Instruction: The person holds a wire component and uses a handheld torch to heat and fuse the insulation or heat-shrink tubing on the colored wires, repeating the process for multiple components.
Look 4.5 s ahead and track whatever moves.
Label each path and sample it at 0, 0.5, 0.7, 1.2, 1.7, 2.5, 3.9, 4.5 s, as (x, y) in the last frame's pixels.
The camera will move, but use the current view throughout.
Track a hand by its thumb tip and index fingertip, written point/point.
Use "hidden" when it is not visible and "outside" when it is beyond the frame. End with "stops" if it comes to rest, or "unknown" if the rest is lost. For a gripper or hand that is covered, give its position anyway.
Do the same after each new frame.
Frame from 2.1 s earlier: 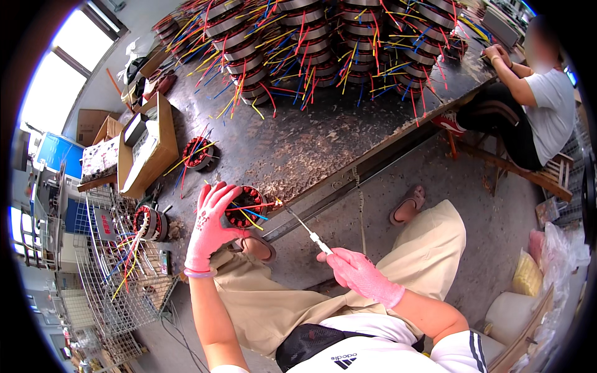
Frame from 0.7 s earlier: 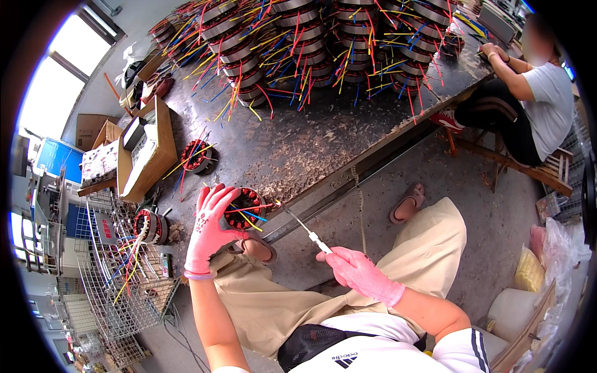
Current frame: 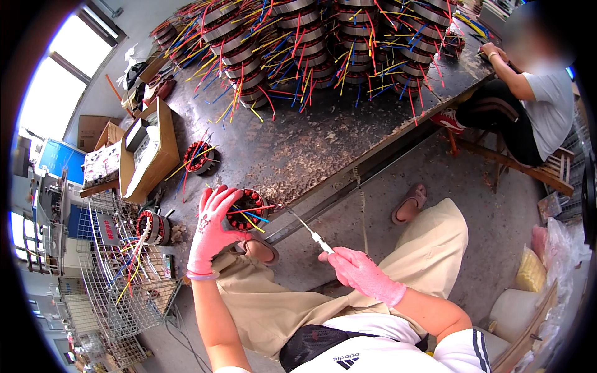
white handheld gas torch: (317, 239) (340, 230) (361, 219) (361, 219) (362, 211) (366, 214) (409, 202) (395, 203)
motor stator with colored wires: (247, 210) (244, 216) (238, 225) (222, 211) (187, 155) stops
motor stator with colored wires: hidden hidden hidden hidden hidden hidden (184, 37) (188, 73)
left hand: (248, 237)/(239, 191) (257, 242)/(237, 198) (254, 257)/(232, 202) (244, 235)/(216, 191) (202, 159)/(176, 150) (205, 162)/(186, 146) (195, 45)/(177, 36) (198, 93)/(180, 80)
right hand: (331, 256)/(320, 260) (355, 250)/(342, 252) (375, 242)/(359, 242) (375, 242)/(360, 244) (377, 231)/(363, 237) (381, 235)/(365, 239) (419, 221)/(417, 242) (411, 226)/(395, 231)

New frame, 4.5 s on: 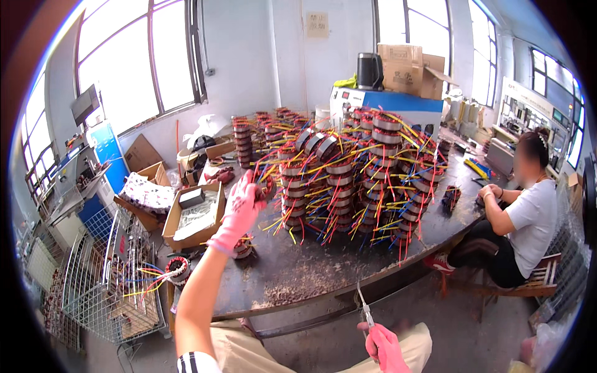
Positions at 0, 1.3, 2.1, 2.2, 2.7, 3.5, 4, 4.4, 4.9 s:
white handheld gas torch: (367, 311) (326, 329) (307, 335) stops
motor stator with colored wires: (262, 189) (257, 288) (264, 292) stops
left hand: (263, 206)/(255, 191) (264, 305)/(252, 270) (263, 309)/(261, 274) stops
right hand: (375, 325)/(364, 330) (333, 344)/(324, 345) (314, 347)/(306, 350) stops

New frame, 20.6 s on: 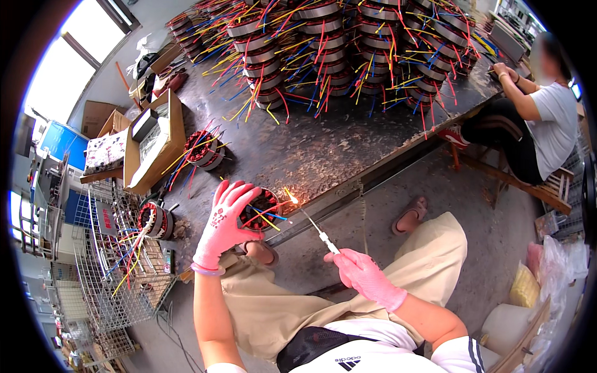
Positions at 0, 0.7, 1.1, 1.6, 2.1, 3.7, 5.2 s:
white handheld gas torch: (325, 238) (325, 238) (323, 239) (324, 239) (324, 239) hidden (374, 222)
motor stator with colored wires: (258, 209) (259, 207) (258, 208) (257, 208) (256, 208) (256, 208) (194, 162)

